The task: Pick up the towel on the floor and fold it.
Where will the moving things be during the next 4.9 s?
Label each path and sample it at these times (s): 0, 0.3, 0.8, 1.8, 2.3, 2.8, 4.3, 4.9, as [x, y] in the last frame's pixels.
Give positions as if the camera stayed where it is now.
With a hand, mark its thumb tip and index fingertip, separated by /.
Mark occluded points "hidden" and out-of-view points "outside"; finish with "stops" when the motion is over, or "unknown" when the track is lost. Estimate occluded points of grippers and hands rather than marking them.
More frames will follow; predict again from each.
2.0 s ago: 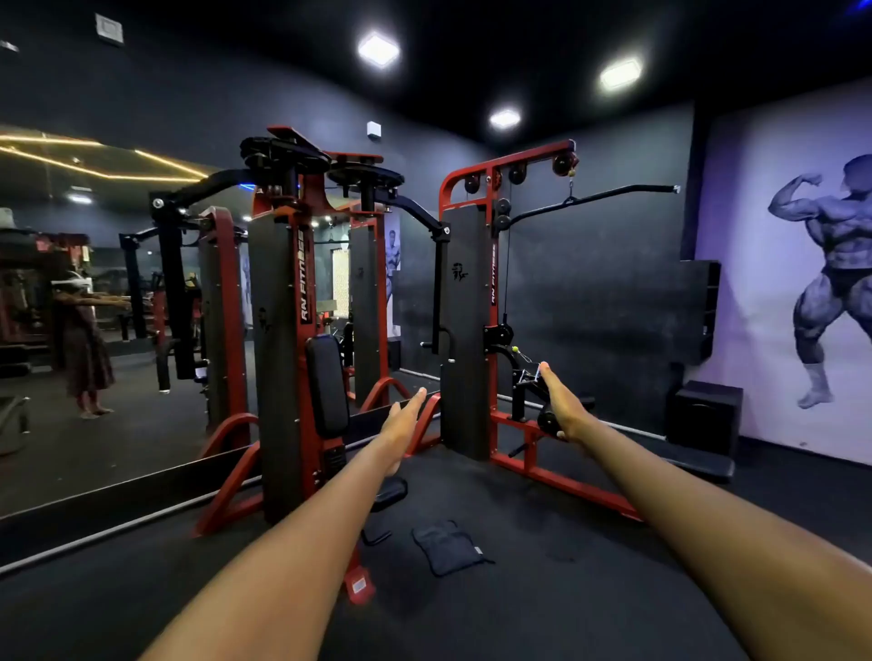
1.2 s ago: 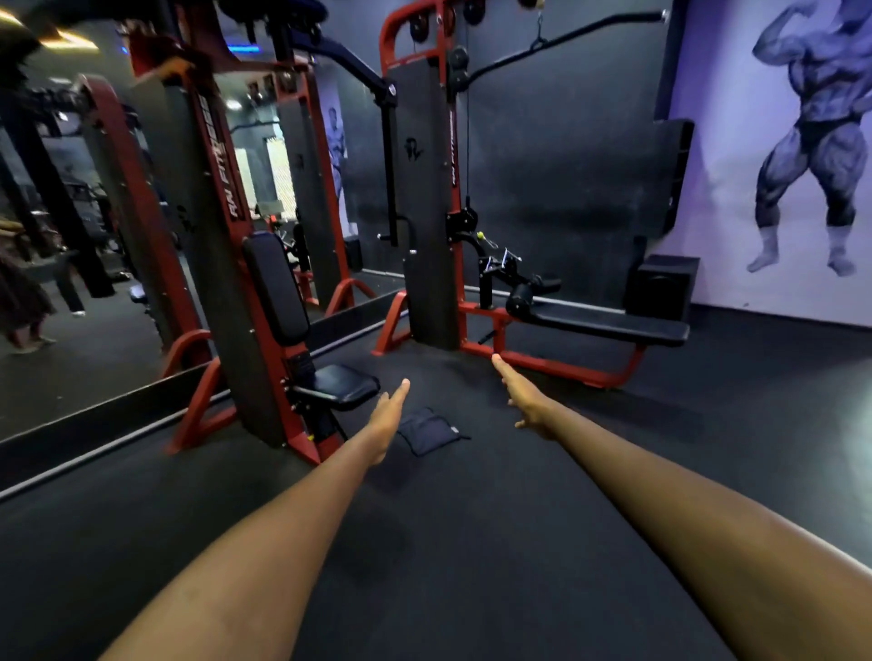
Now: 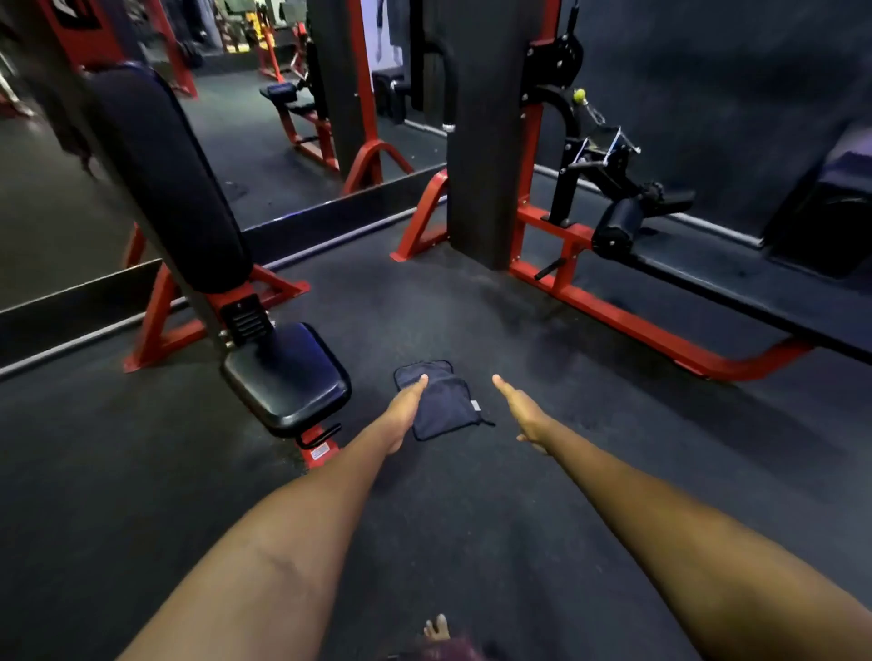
dark grey towel with green underside: [439, 399] [439, 399] [439, 399] [439, 399] [425, 379] [440, 344] [470, 323] [477, 338]
left hand: [427, 376]/[422, 386] [431, 329]/[429, 342] [432, 325]/[431, 338] [426, 431]/[427, 426] [430, 409]/[428, 408] [431, 335]/[435, 333] [473, 280]/[465, 256] [463, 283]/[485, 277]
right hand: [495, 380]/[501, 395] [465, 331]/[476, 352] [456, 335]/[458, 343] [441, 414]/[453, 429] [430, 392]/[431, 397] [450, 320]/[445, 321] [476, 258]/[473, 269] [515, 270]/[508, 271]

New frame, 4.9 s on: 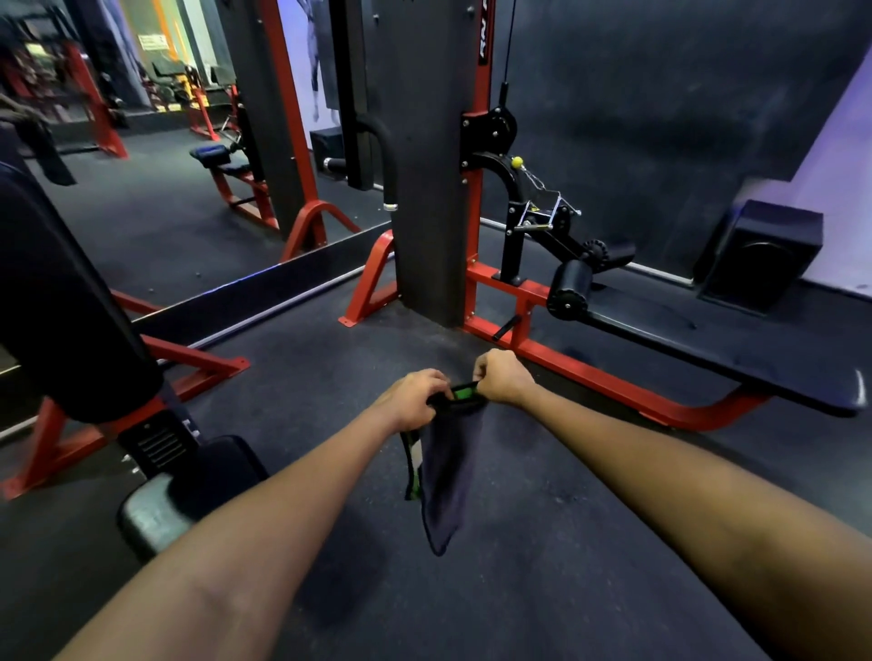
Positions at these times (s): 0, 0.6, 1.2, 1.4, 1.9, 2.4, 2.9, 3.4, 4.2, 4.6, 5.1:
dark grey towel with green underside: [446, 457] [444, 455] [440, 445] [435, 437] [441, 425] [457, 394] [491, 404] [497, 433] [463, 462] [457, 461] [451, 446]
left hand: [425, 407]/[449, 395] [411, 400]/[419, 393] [425, 382]/[427, 378] [430, 378]/[444, 370] [431, 411]/[429, 389] [431, 423]/[426, 407] [401, 469]/[404, 460] [382, 419]/[381, 422] [458, 397]/[451, 396] [474, 394]/[449, 398] [432, 406]/[414, 408]
right hand: [484, 384]/[476, 388] [489, 388]/[487, 397] [489, 379]/[510, 381] [450, 393]/[455, 353] [442, 344]/[443, 336] [476, 309]/[477, 307] [561, 302]/[564, 303] [608, 377]/[612, 389] [464, 406]/[479, 405] [467, 416]/[458, 406] [435, 464]/[465, 412]

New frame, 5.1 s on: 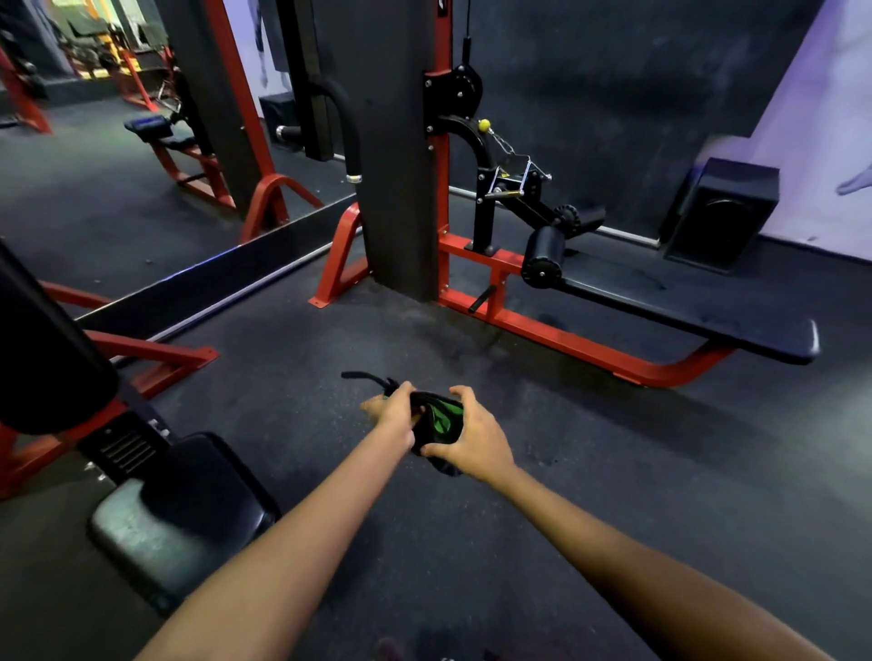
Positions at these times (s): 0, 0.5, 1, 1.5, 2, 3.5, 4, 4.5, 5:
dark grey towel with green underside: [436, 427] [444, 454] [454, 468] [443, 456] [436, 434] [481, 414] [468, 412] [461, 395] [487, 382]
left hand: [414, 389]/[396, 393] [435, 442]/[430, 384] [449, 436]/[446, 408] [433, 411]/[430, 404] [390, 398]/[380, 396] [478, 374]/[474, 357] [436, 360]/[434, 373] [419, 338]/[431, 344] [460, 335]/[462, 361]
right hand: [421, 449]/[449, 393] [438, 424]/[456, 389] [447, 432]/[464, 413] [471, 436]/[463, 421] [493, 426]/[502, 421] [520, 375]/[511, 408] [502, 355]/[500, 365] [502, 329]/[495, 343] [506, 346]/[521, 335]

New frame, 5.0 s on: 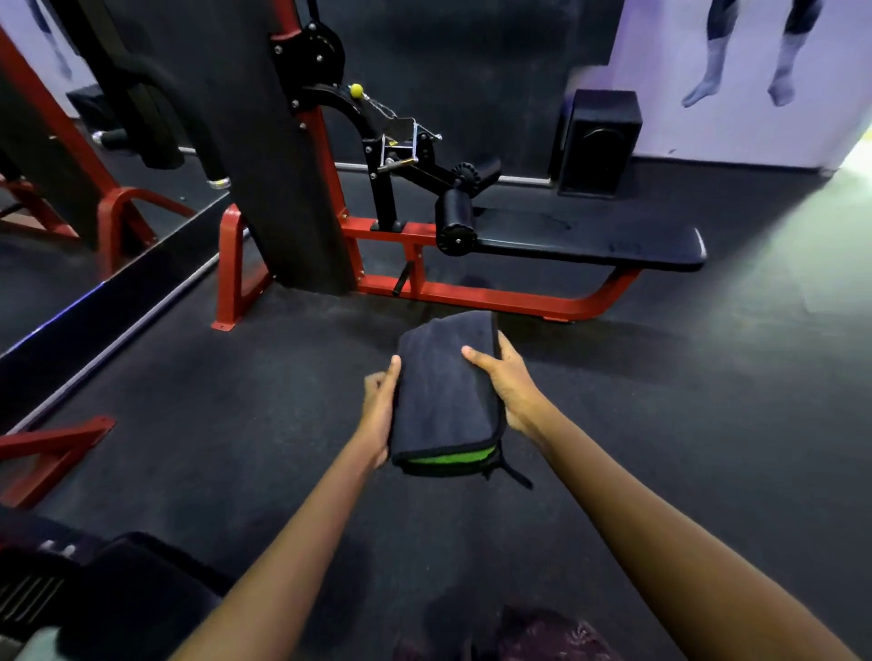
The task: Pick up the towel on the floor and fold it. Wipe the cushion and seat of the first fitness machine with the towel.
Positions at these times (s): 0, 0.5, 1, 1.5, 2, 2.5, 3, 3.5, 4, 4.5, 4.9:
dark grey towel with green underside: [447, 393] [528, 320] [580, 273] [567, 207] [572, 196] [555, 196] [492, 194] [465, 203] [450, 209] [451, 204] [453, 198]
left hand: [404, 350]/[411, 373] [497, 317]/[493, 320] [557, 283]/[562, 246] [549, 220]/[548, 194] [557, 209]/[553, 185] [550, 210]/[535, 191] [492, 208]/[474, 195] [473, 214]/[448, 209] [466, 224]/[439, 220] [463, 223]/[433, 230] [466, 225]/[433, 229]
right hand: [458, 349]/[468, 329] [542, 313]/[555, 269] [595, 266]/[607, 242] [582, 204]/[587, 175] [588, 193]/[587, 168] [573, 190]/[561, 181] [505, 184]/[496, 181] [474, 195]/[466, 185] [454, 220]/[437, 206] [444, 213]/[433, 204] [446, 204]/[436, 197]

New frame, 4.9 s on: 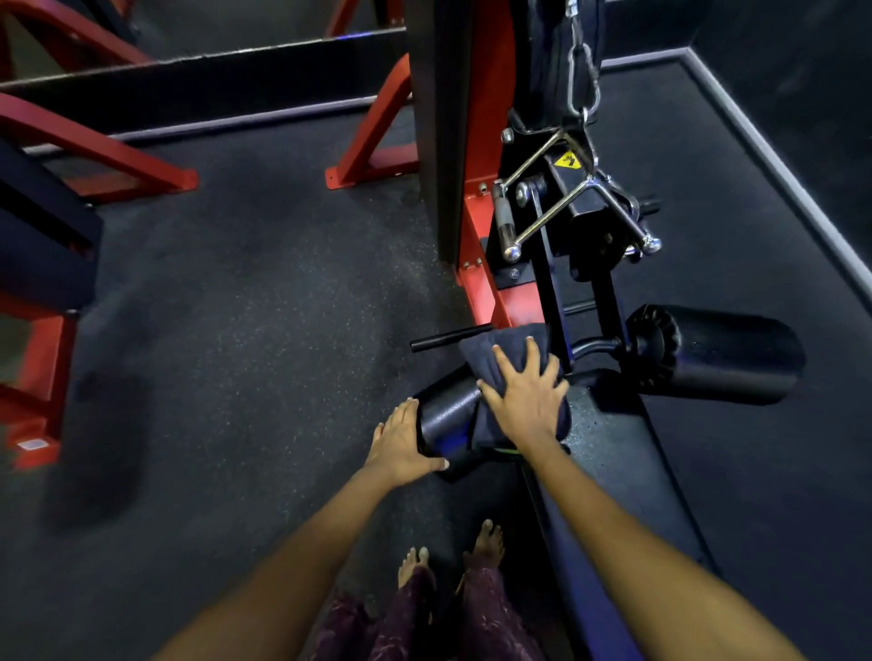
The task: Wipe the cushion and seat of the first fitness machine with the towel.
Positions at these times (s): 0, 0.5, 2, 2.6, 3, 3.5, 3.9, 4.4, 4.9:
dark grey towel with green underside: [518, 384] [500, 386] [514, 385] [511, 379] [515, 397] [509, 405] [458, 404] [483, 391] [479, 399]
left hand: [447, 461]/[411, 393] [451, 458]/[408, 389] [459, 450]/[413, 390] [458, 460]/[404, 387] [466, 470]/[406, 394] [456, 456]/[410, 396] [445, 454]/[408, 391] [464, 462]/[413, 404] [453, 447]/[401, 386]
right hand: [483, 385]/[499, 348] [471, 390]/[478, 349] [489, 379]/[498, 336] [476, 367]/[486, 328] [501, 424]/[498, 368] [499, 451]/[490, 388] [450, 438]/[441, 386] [462, 399]/[458, 357] [454, 421]/[456, 380]

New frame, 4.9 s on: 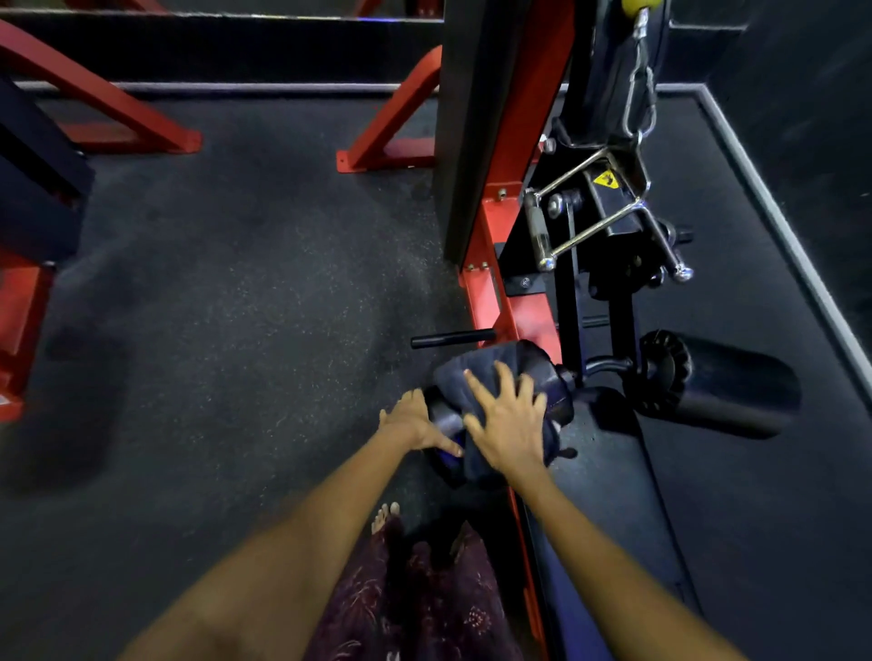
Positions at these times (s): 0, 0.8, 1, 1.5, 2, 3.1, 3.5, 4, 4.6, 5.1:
dark grey towel with green underside: [493, 405] [520, 417] [518, 396] [532, 388] [545, 398] [542, 409] [494, 431] [483, 427] [488, 429] [479, 423]
left hand: [463, 451]/[413, 383] [463, 447]/[425, 406] [463, 449]/[406, 384] [469, 464]/[424, 384] [477, 436]/[433, 393] [480, 441]/[435, 398] [480, 455]/[432, 398] [464, 463]/[436, 407] [467, 479]/[429, 396] [464, 465]/[420, 403]
right hand: [466, 425]/[472, 383] [505, 455]/[505, 397] [485, 383]/[500, 344] [505, 368]/[520, 333] [521, 389]/[538, 349] [523, 411]/[533, 369] [486, 444]/[483, 393] [470, 448]/[467, 397] [486, 446]/[473, 398] [464, 429]/[460, 385]

